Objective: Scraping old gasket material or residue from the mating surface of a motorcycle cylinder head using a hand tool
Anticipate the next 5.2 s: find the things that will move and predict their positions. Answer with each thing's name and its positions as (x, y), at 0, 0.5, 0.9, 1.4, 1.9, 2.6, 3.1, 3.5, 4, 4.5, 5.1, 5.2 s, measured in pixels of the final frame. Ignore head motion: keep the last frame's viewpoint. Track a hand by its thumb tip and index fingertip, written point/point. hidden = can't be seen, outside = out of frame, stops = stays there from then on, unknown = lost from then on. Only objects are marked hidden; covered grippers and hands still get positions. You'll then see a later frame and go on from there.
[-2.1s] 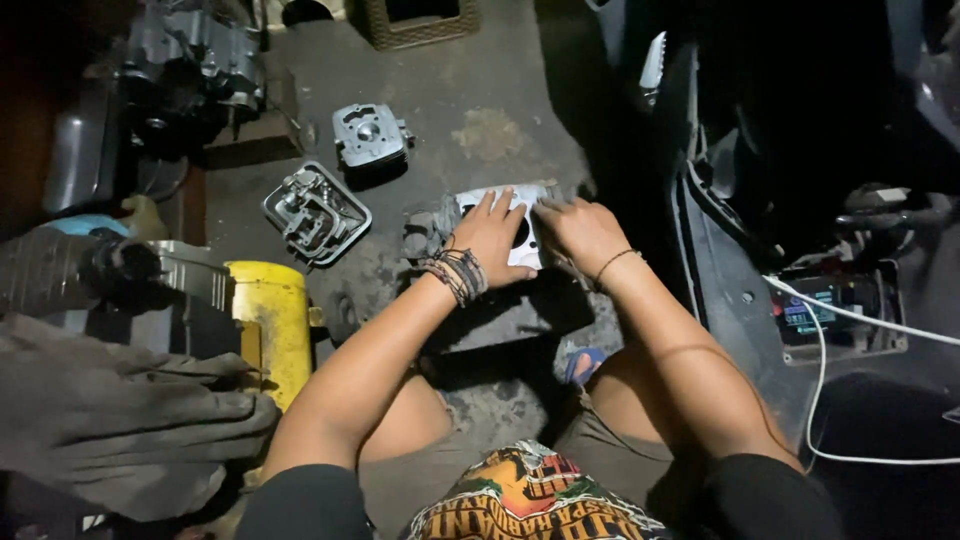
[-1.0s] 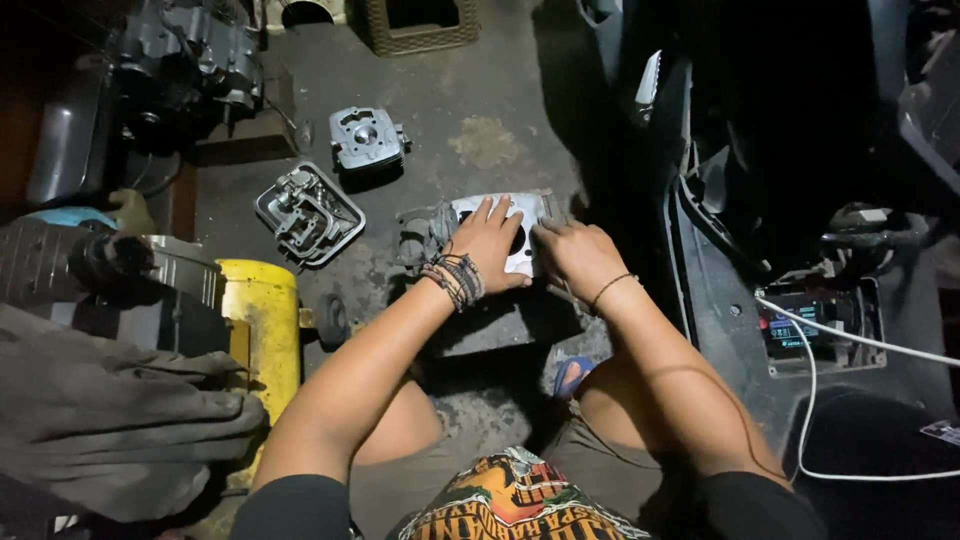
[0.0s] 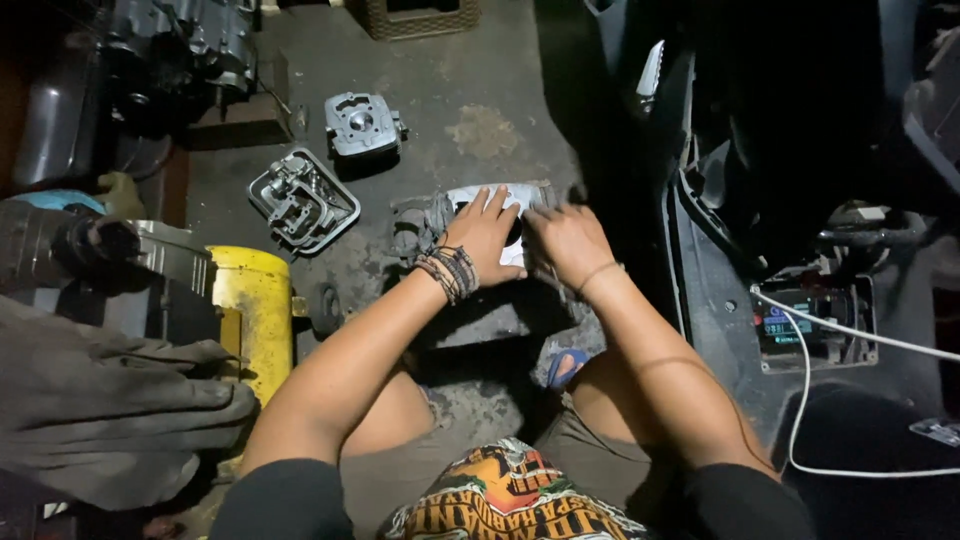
T-handle metal scraper tool: (550, 267) (553, 279) (552, 278) (549, 267) (553, 265) (556, 260) (597, 228) (616, 203) (614, 194) (614, 194) stops
right hand: (535, 254)/(531, 220) (536, 259)/(533, 223) (535, 251)/(528, 226) (537, 248)/(526, 213) (542, 236)/(531, 217) (539, 229)/(533, 213) (559, 208)/(547, 195) (567, 203)/(560, 195) (569, 195)/(565, 195) (570, 197)/(565, 197) (574, 192)/(568, 193) (576, 198)/(571, 203)

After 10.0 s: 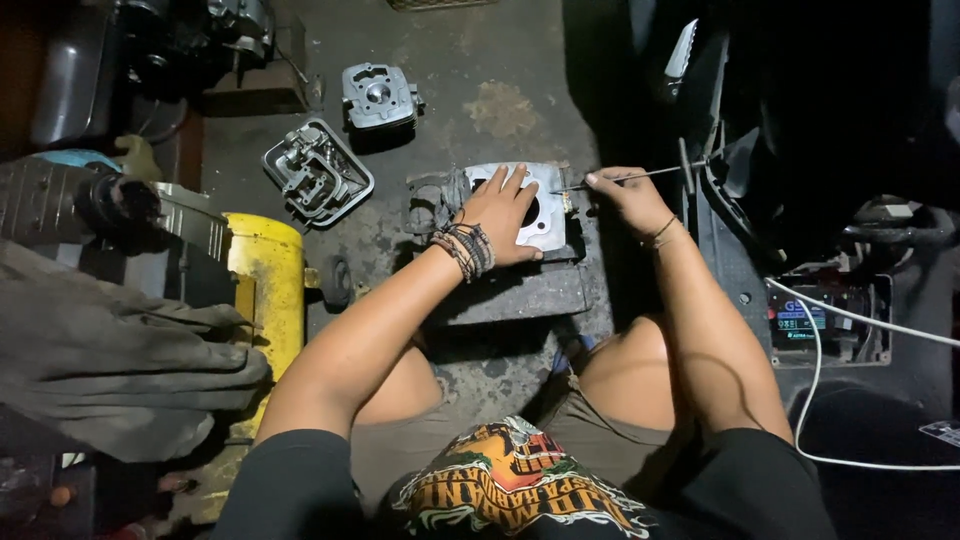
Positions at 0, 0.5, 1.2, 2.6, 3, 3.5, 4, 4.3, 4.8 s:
T-handle metal scraper tool: (633, 177) (644, 180) (634, 182) (637, 192) stops
right hand: (586, 182)/(584, 184) (592, 177)/(588, 176) (588, 187)/(584, 189) (579, 189)/(575, 180) (589, 182)/(579, 181) (599, 177)/(584, 171) (605, 172)/(593, 167) (586, 180)/(573, 174) (596, 178)/(584, 177)

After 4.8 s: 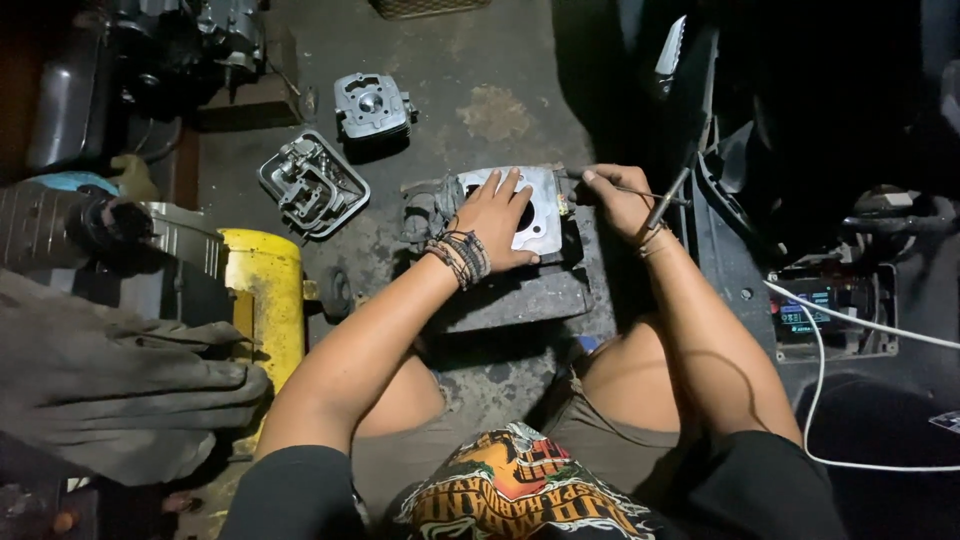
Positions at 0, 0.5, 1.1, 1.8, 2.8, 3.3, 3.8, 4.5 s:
right hand: (589, 177)/(578, 175) (578, 183)/(566, 180) (591, 177)/(583, 179) (583, 188)/(573, 192) (589, 196)/(582, 209) (589, 196)/(583, 208) (588, 194)/(582, 206) (578, 201)/(584, 219)

